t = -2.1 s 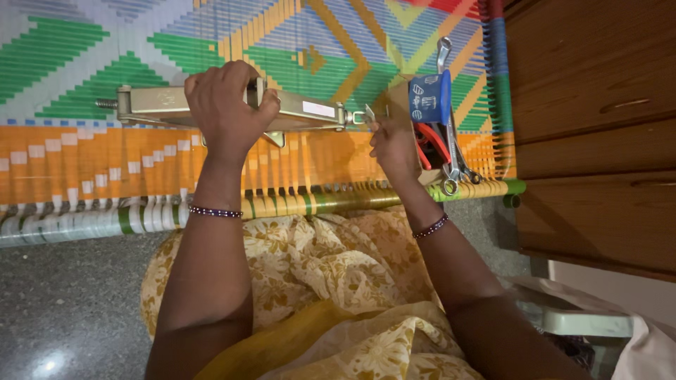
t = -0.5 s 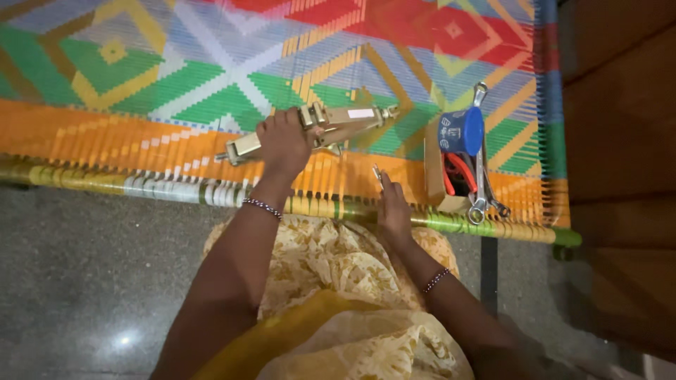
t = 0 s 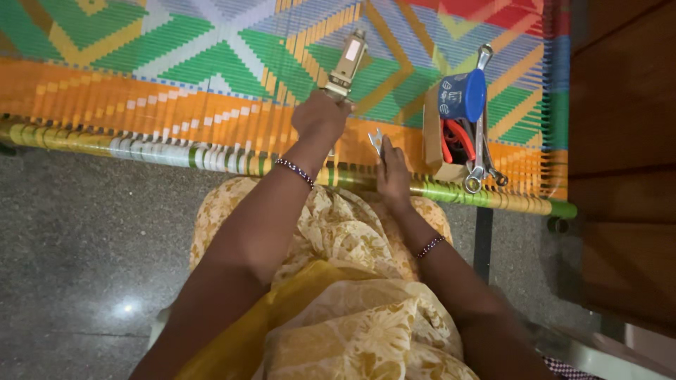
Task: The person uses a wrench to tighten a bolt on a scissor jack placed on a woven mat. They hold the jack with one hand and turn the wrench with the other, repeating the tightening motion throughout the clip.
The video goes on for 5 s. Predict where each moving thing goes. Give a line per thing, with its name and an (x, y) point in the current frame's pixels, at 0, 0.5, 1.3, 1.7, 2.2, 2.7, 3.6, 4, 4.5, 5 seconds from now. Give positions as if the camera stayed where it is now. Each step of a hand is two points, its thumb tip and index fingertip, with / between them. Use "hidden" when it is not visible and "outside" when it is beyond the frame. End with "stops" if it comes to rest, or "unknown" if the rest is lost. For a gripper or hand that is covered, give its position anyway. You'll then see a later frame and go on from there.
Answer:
metal scissor jack: (337, 93) (334, 108) (327, 116) (321, 115) (315, 118) (313, 116) (315, 103) (315, 103) (314, 101) (305, 112)
small silver wrench: (378, 147) (386, 148) (398, 147) (405, 141) (405, 138) (407, 147) (414, 125) (412, 122) (411, 123) (408, 133)
left hand: (353, 105)/(326, 105) (354, 109)/(343, 109) (315, 121)/(274, 70) (329, 124)/(312, 89) (328, 125)/(304, 102) (330, 121)/(300, 103) (328, 97)/(303, 82) (328, 95)/(301, 83) (322, 93)/(297, 83) (317, 115)/(293, 94)
right hand: (379, 158)/(387, 135) (383, 160)/(389, 137) (394, 156)/(391, 144) (406, 151)/(399, 143) (405, 148)/(398, 151) (403, 151)/(399, 148) (430, 122)/(424, 126) (427, 118)/(422, 118) (426, 123)/(418, 120) (416, 137)/(407, 133)

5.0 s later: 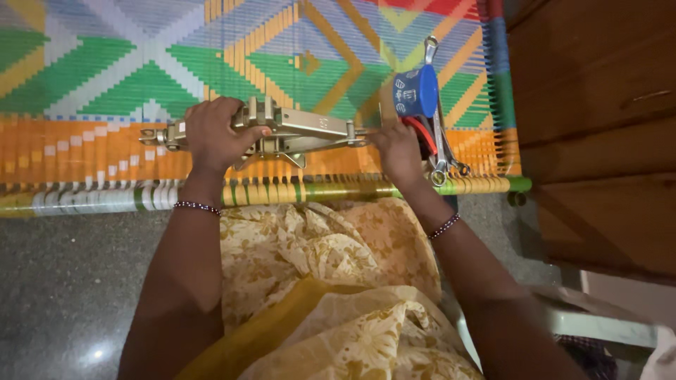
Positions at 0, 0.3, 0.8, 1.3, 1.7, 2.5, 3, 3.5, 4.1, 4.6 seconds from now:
metal scissor jack: (260, 131) (260, 133) (259, 134) (259, 138) (254, 135) (250, 137) (250, 136) (247, 136) (247, 137) (252, 143)
small silver wrench: (370, 137) (363, 143) (361, 144) (359, 146) (352, 152) (353, 141) (351, 138) (346, 128) hidden hidden
left hand: (273, 132)/(243, 113) (275, 138)/(246, 117) (275, 143)/(245, 117) (274, 145)/(247, 116) (260, 146)/(240, 116) (294, 122)/(280, 116) (286, 113)/(279, 116) (287, 113)/(279, 117) (286, 115)/(280, 119) (287, 124)/(279, 126)
right hand: (379, 141)/(369, 137) (375, 147)/(367, 142) (375, 150)/(366, 144) (370, 151)/(363, 146) (364, 155)/(352, 150) (363, 145)/(356, 140) (364, 145)/(362, 141) (350, 149)/(354, 147) (350, 150)/(351, 149) (349, 173)/(351, 173)

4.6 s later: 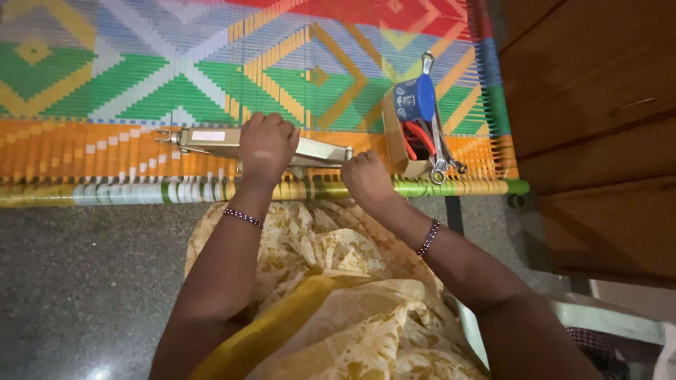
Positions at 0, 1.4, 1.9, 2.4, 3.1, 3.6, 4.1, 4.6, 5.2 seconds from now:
small silver wrench: hidden (360, 147) (363, 151) (372, 135) (357, 140) (366, 139) (370, 137) (359, 136) (338, 135)
right hand: (352, 176)/(354, 177) (371, 151)/(362, 140) (361, 153)/(365, 148) (377, 137)/(379, 130) (353, 142)/(353, 136) (369, 140)/(369, 137) (380, 135)/(379, 129) (364, 132)/(360, 127) (348, 140)/(341, 133)

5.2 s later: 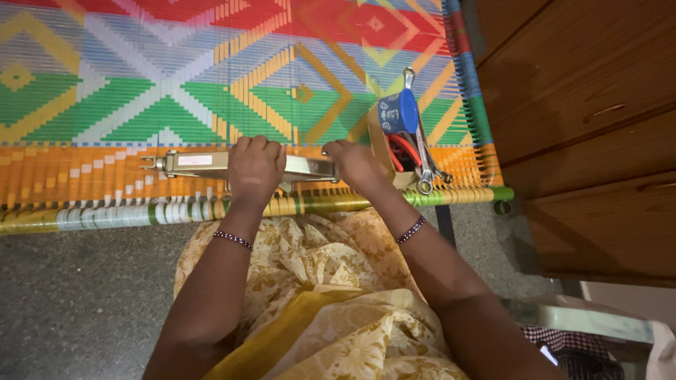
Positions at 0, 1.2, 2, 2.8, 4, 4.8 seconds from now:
metal scissor jack: (251, 167) (254, 155) (260, 135) (255, 137) (252, 137) (246, 133)
small silver wrench: (325, 153) (359, 126) (350, 123) (336, 126) (359, 124) (347, 139)
left hand: (282, 149)/(276, 152) (279, 126)/(273, 130) (275, 114)/(272, 114) (277, 114)/(274, 115) (277, 113)/(273, 116) (273, 107)/(270, 107)
right hand: (336, 158)/(328, 151) (366, 117)/(367, 120) (355, 119)/(353, 115) (333, 126)/(333, 123) (364, 116)/(364, 118) (351, 141)/(345, 133)

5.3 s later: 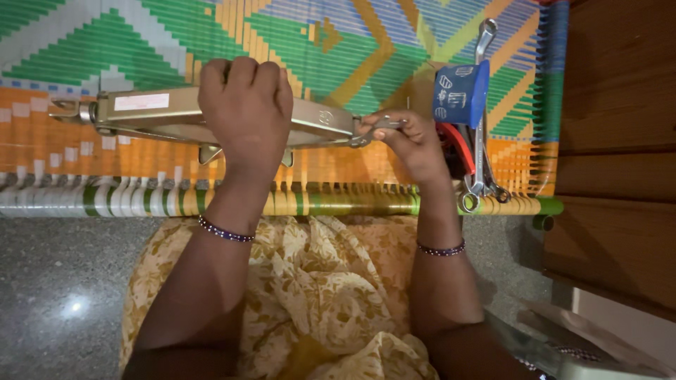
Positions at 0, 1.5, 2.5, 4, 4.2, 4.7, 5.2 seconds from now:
metal scissor jack: (227, 118) (243, 123) stops
small silver wrench: (378, 129) (385, 106) (378, 104) (388, 111) stops
left hand: (277, 77)/(273, 76) (282, 92)/(279, 92) (281, 91)/(279, 90) (279, 91)/(277, 92) (284, 90)/(277, 92) (283, 91)/(278, 95) (290, 91)/(284, 94)
right hand: (377, 130)/(370, 122) (386, 103)/(386, 97) (372, 104)/(370, 97) (393, 113)/(397, 107) (387, 116)/(394, 111) (384, 114)/(392, 110) (388, 100)/(399, 95)

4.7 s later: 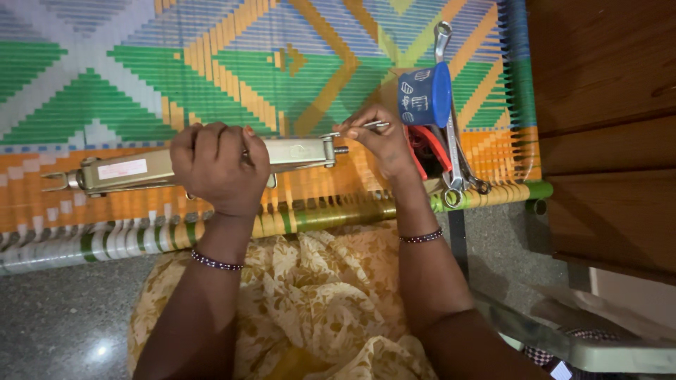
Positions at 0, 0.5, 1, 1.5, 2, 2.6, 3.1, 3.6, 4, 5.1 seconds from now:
small silver wrench: (356, 129) (355, 124) (354, 126) (356, 130) (356, 129) (355, 127) (354, 123) (354, 122) (353, 122) (372, 130)
left hand: (242, 129)/(238, 133) (250, 128)/(244, 132) (242, 129)/(239, 130) (248, 128)/(242, 133) (249, 131)/(242, 133) (248, 130)/(243, 133) (246, 129)/(241, 132) (244, 129)/(239, 132) (242, 131)/(239, 131) (257, 130)/(249, 135)
right hand: (350, 131)/(356, 126) (353, 117)/(363, 111) (350, 118)/(361, 116) (354, 122)/(363, 122) (357, 120)/(363, 118) (356, 120)/(363, 113) (356, 114)/(362, 110) (352, 114)/(360, 107) (351, 111)/(359, 107) (370, 120)/(375, 110)

